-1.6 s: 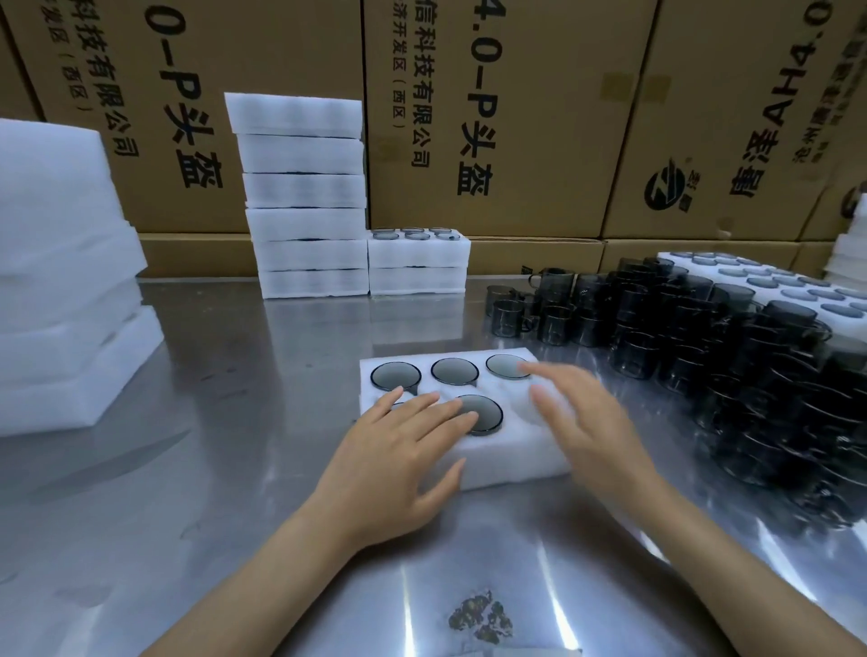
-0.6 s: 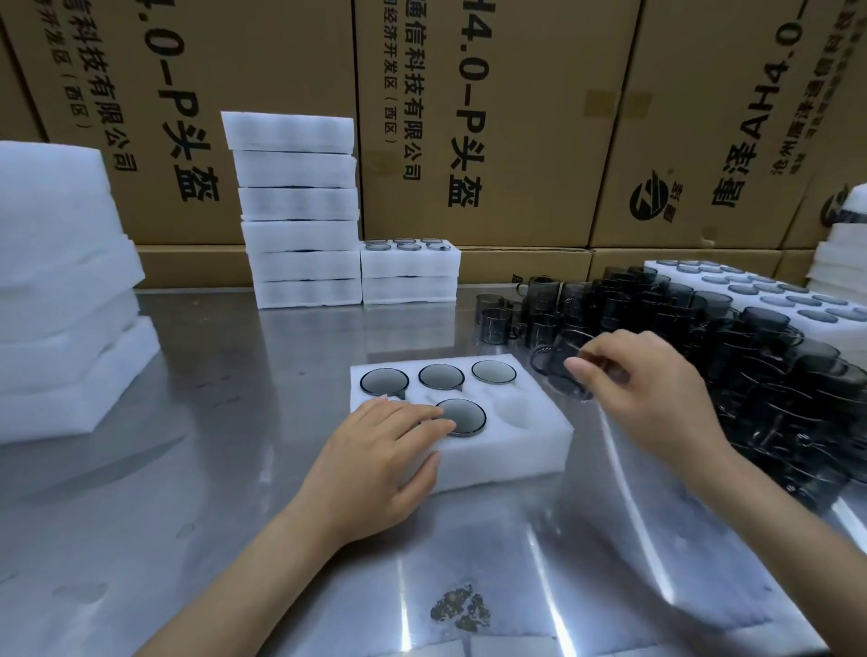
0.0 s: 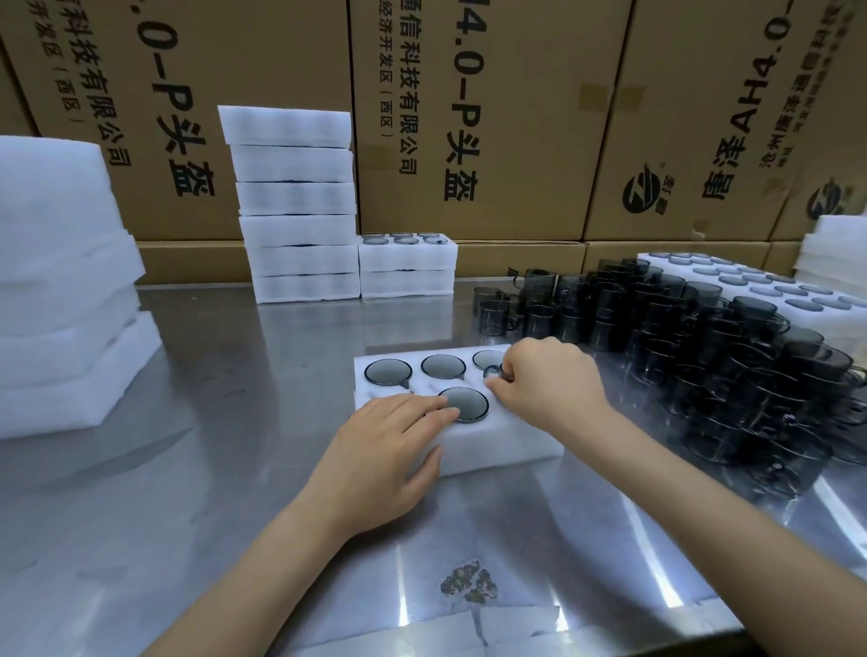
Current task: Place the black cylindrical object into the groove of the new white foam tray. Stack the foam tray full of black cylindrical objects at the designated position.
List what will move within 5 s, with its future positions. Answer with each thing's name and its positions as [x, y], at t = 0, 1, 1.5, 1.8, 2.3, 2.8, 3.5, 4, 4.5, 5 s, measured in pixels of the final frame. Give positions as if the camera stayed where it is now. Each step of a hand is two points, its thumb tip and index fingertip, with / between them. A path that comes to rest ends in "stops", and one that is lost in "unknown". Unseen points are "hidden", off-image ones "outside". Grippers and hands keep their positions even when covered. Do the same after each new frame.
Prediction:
white foam tray: [461, 409] [461, 409] [459, 409] [454, 374] [434, 258] [409, 213] [409, 224] stops
dark glass cup: [522, 386] [519, 397] [521, 397] [510, 357] [485, 252] [440, 198] [434, 211] stops
left hand: [437, 448]/[450, 418] [525, 447]/[515, 381] [420, 472]/[393, 401] [402, 418]/[389, 369] [366, 335]/[349, 309] [356, 351]/[351, 322] [362, 351]/[359, 323] [357, 341]/[352, 320] [357, 356]/[365, 348] [238, 277]/[254, 248]
right hand: [493, 370]/[523, 384] [528, 409]/[505, 381] [518, 436]/[524, 402] [522, 365]/[524, 355] [486, 254]/[493, 259] [439, 197]/[457, 202] [421, 223]/[459, 230] [412, 276]/[444, 276] [445, 367]/[429, 364] [435, 407]/[419, 411]

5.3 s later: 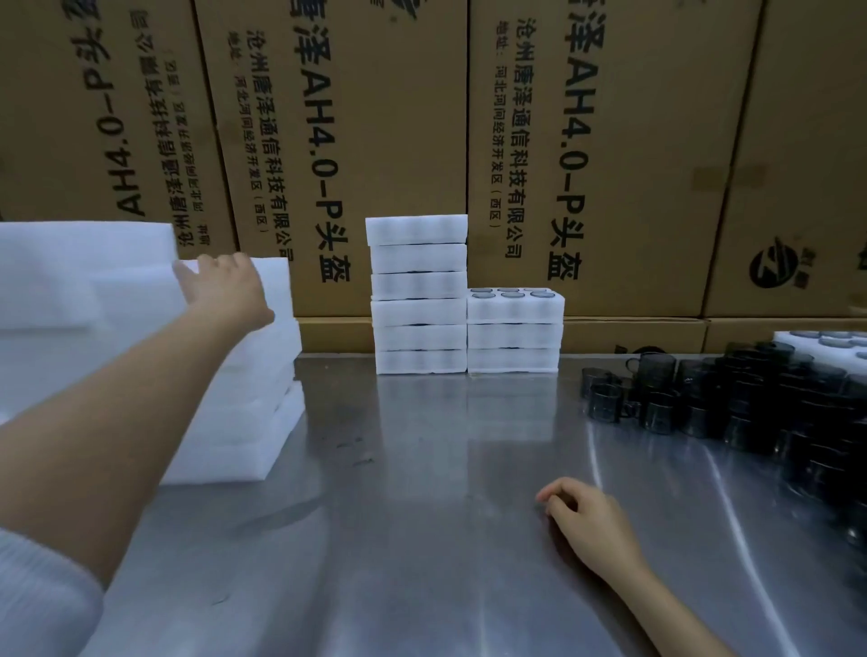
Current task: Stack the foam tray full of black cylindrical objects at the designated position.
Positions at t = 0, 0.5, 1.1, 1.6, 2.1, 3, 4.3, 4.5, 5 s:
white foam tray: [203, 293] [409, 261] [560, 508] [571, 507] stops
dark glass cup: hidden hidden hidden [839, 470] outside [696, 473] [494, 437] [496, 440] [498, 450]
left hand: [264, 305]/[233, 259] [385, 339]/[394, 280] [511, 475]/[519, 478] [460, 464]/[459, 445] [469, 471]/[464, 449] [484, 476]/[473, 450] [487, 452]/[491, 424] [488, 452]/[486, 427] [481, 456]/[490, 413]
right hand: [552, 499]/[535, 502] [569, 477]/[555, 476] [648, 498]/[636, 476] [808, 476]/[834, 445] outside [681, 466]/[679, 468] [475, 429]/[504, 417] [472, 434]/[513, 428] [525, 439]/[504, 418]

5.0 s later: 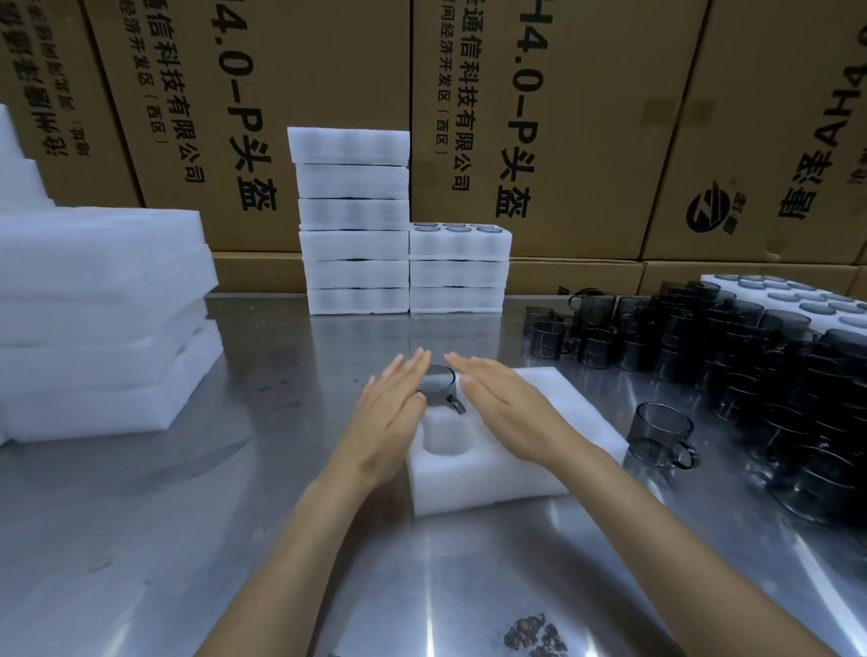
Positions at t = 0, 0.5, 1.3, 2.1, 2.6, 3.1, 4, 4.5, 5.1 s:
dark glass cup: [660, 435] [660, 435] [641, 381] [491, 379] [492, 378] [499, 386] stops
left hand: [416, 392]/[428, 347] [421, 405]/[439, 374] [420, 419]/[422, 384] [414, 417]/[418, 372] [420, 419]/[410, 368] [488, 408]/[494, 347] [394, 375]/[403, 360] [373, 369]/[389, 357] [378, 368]/[391, 358]
right hand: [464, 373]/[444, 352] [458, 398]/[435, 379] [614, 380]/[643, 346] [467, 381]/[476, 337] [474, 376]/[496, 345] [530, 379]/[506, 347] [610, 378]/[601, 365] [584, 356]/[605, 328] [596, 340]/[616, 380]

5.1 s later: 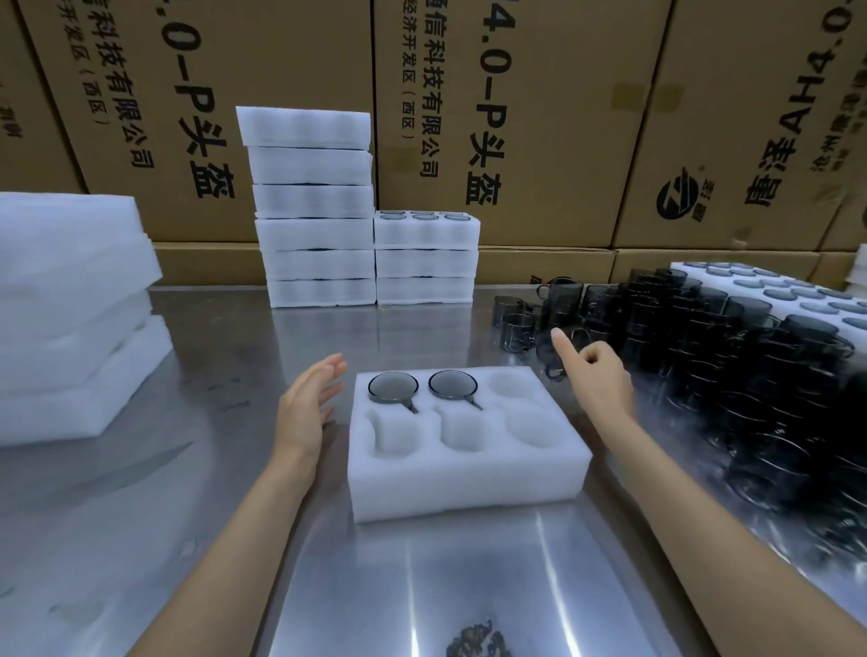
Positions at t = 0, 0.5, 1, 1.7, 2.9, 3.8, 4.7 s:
dark glass cup: [565, 352] [522, 360] [519, 365] [514, 385] stops
dark glass cup: hidden hidden hidden hidden [685, 406] [620, 392] [481, 373]
left hand: [329, 365]/[344, 354] [348, 376]/[363, 367] [359, 380]/[372, 365] [384, 367]/[384, 336] [545, 522]/[563, 486] [531, 512]/[555, 487] [407, 397]/[415, 362]
right hand: [558, 331]/[578, 371] [510, 356]/[527, 332] [502, 362]/[517, 330] [515, 362]/[522, 346] [651, 401]/[680, 377] [618, 403]/[596, 355] [462, 406]/[480, 328]

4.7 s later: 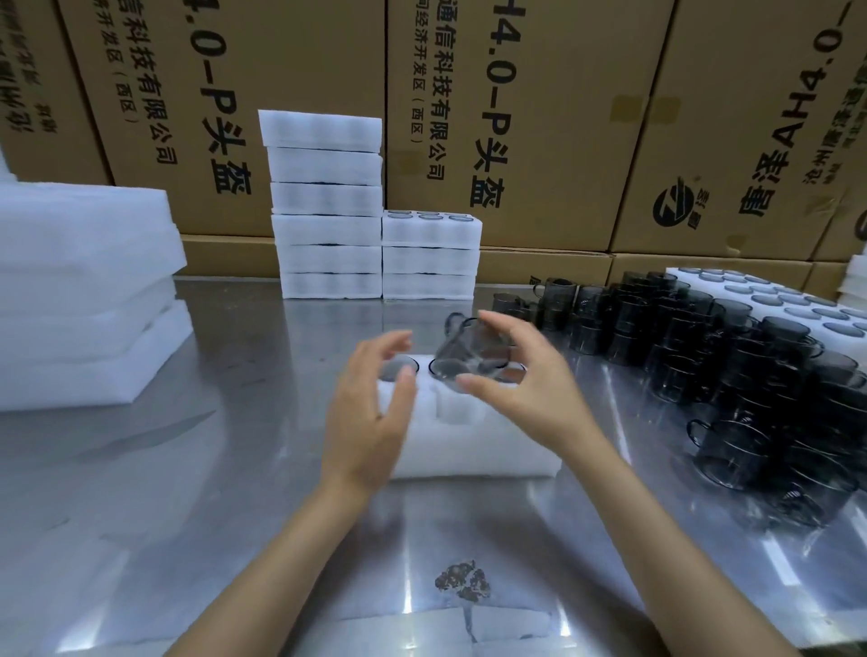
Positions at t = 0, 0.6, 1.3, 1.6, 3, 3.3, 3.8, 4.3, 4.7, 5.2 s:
dark glass cup: [473, 351] [393, 391] [387, 399] stops
dark glass cup: [732, 452] [732, 452] [732, 452] [732, 452] [627, 421] [603, 388] [455, 384] [457, 395] [454, 403] [457, 407]
left hand: [408, 366]/[416, 338] [344, 374]/[349, 365] [375, 431]/[387, 370] [378, 448]/[393, 396] [379, 440]/[388, 386] [383, 438]/[389, 386] [381, 436]/[390, 386] [381, 436]/[390, 385] [458, 452]/[460, 371] [457, 463]/[464, 394]
right hand: [456, 379]/[474, 312] [382, 409]/[389, 346] [399, 423]/[388, 363] [397, 434]/[382, 390] [616, 421]/[631, 380] [569, 382]/[616, 372] [425, 369]/[465, 365] [421, 388]/[458, 357] [459, 415]/[454, 363] [457, 424]/[443, 384]

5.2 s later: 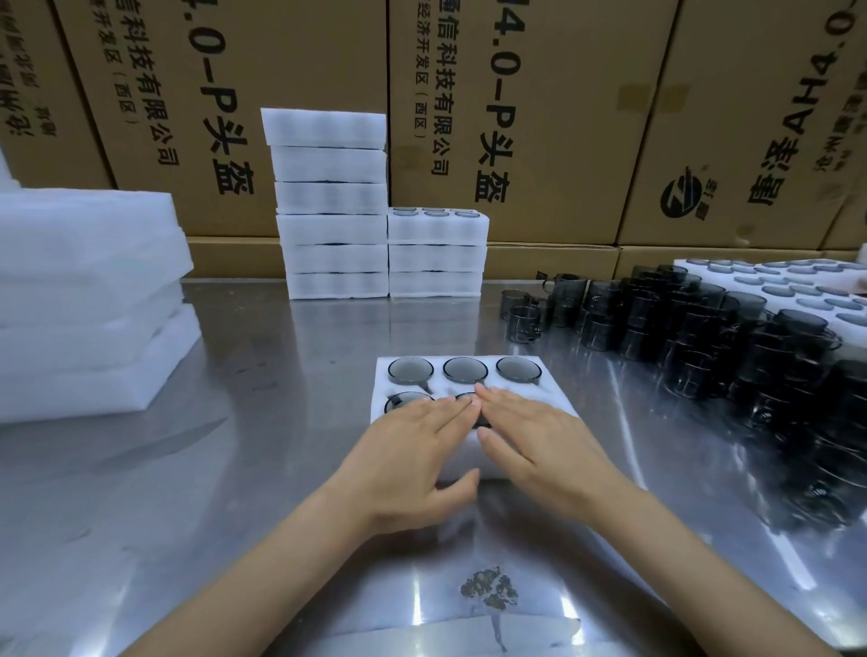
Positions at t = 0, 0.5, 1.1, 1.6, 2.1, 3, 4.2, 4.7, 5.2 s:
dark glass cup: hidden hidden [714, 440] [629, 422] [572, 362] [552, 401] [543, 394] [542, 402] [536, 407]
left hand: [478, 467]/[482, 396] [445, 444]/[448, 419] [446, 438]/[448, 421] [446, 439]/[450, 422] [446, 437]/[451, 420] [447, 435]/[454, 420] [449, 435]/[455, 420] [464, 441]/[463, 423] [538, 450]/[532, 381]
right hand: [477, 427]/[460, 385] [616, 394]/[620, 371] [670, 438]/[696, 405] [606, 422]/[637, 378] [544, 358]/[563, 323] [554, 456]/[536, 374] [512, 397]/[572, 410] [552, 361]/[589, 391] [538, 415]/[514, 378]

